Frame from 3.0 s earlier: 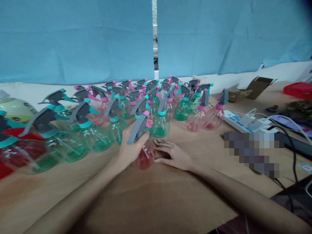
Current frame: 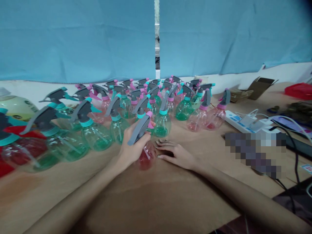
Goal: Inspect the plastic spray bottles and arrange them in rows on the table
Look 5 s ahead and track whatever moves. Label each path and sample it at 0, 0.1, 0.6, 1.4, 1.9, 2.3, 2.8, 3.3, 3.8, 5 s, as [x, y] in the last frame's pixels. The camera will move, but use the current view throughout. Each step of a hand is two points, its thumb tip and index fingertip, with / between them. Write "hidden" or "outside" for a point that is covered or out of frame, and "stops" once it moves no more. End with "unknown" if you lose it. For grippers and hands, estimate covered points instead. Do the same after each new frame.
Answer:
pink spray bottle with teal nozzle: [145, 148] [144, 148] [144, 149] [166, 147] [191, 123] [181, 116] stops
pink spray bottle with gray head: [199, 114] [199, 114] [199, 114] [199, 114] [199, 114] [199, 114] [199, 114] [201, 120] [204, 125] [144, 159]
left hand: [148, 135]/[153, 125] [148, 135]/[154, 127] [148, 135]/[151, 135] [175, 133]/[174, 125] [177, 154]/[174, 140] [176, 148]/[175, 142] [184, 139]/[183, 137] [198, 135]/[197, 134] [204, 131]/[198, 125] [147, 144]/[154, 139]
right hand: [160, 159]/[155, 149] [160, 159]/[155, 149] [160, 159]/[155, 149] [158, 175]/[164, 143] [188, 137]/[193, 123] [179, 125]/[186, 114] [192, 122]/[193, 115] unknown

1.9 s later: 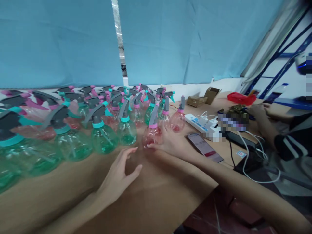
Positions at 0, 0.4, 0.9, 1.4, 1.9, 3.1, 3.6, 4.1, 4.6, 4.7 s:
pink spray bottle with teal nozzle: [153, 130] [146, 124] stops
pink spray bottle with gray head: [165, 116] [165, 116] [165, 116] [166, 123] [168, 131] [87, 181] [88, 179] [91, 174] stops
left hand: [139, 165]/[137, 150] [139, 158]/[140, 152] [147, 147]/[147, 145] [160, 142]/[160, 140] [163, 137]/[159, 131] [96, 160]/[103, 153] [97, 158]/[101, 156] [98, 155]/[106, 144] [100, 155]/[102, 151] [100, 154]/[102, 151]
right hand: [151, 145]/[157, 130] [145, 133]/[152, 121] [155, 129]/[157, 122] unknown

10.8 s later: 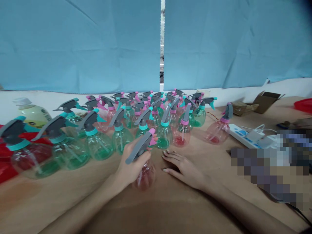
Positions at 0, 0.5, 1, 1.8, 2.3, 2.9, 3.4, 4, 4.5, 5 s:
pink spray bottle with gray head: [143, 166] [143, 166] [142, 167] [154, 169] [192, 160] [204, 129] [201, 125] stops
pink spray bottle with gray head: [220, 128] [220, 128] [220, 128] [220, 128] [220, 128] [220, 128] [220, 128] [219, 123] [227, 126] [194, 159]
left hand: [148, 151]/[151, 149] [147, 152]/[152, 148] [148, 151]/[149, 151] [159, 148]/[161, 138] [201, 160]/[191, 133] [185, 164]/[184, 153] [183, 162]/[181, 154] [190, 161]/[189, 154] [208, 154]/[205, 150] [213, 149]/[204, 134]
right hand: [166, 173]/[162, 157] [166, 173]/[162, 157] [166, 173]/[162, 157] [151, 202]/[155, 161] [188, 187]/[188, 158] [202, 137]/[207, 126] [198, 131]/[205, 120] [226, 120]/[230, 115] [233, 119]/[234, 118] [197, 160]/[197, 150]

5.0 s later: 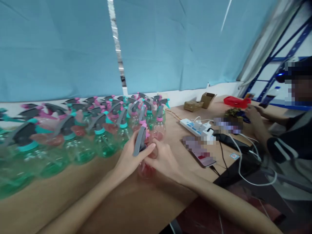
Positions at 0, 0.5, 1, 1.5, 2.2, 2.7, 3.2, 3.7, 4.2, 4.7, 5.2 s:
pink spray bottle with gray head: [145, 155] [98, 171] [92, 181] [90, 183] [93, 180] [92, 180] [91, 180] [92, 180] [93, 179] stops
left hand: [152, 143]/[148, 132] [96, 158]/[100, 146] [95, 160]/[102, 149] [90, 164]/[101, 159] [97, 161]/[105, 150] [97, 161]/[105, 151] [93, 160]/[103, 154] [95, 159]/[98, 161] [98, 158]/[104, 147] stops
right hand: [144, 155]/[144, 147] [89, 180]/[94, 170] [125, 171]/[121, 165] [121, 173]/[118, 164] stops

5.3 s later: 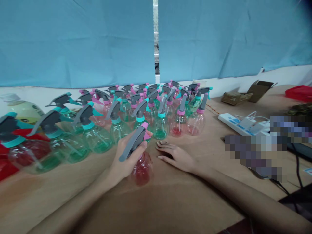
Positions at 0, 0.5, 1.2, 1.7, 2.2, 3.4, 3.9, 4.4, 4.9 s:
left hand: [146, 141]/[150, 135] [145, 140]/[148, 142] [145, 142]/[148, 140] [144, 141]/[145, 144] [146, 141]/[149, 139] [146, 140]/[150, 131] [146, 141]/[150, 132] [145, 141]/[150, 137] [145, 141]/[146, 143]

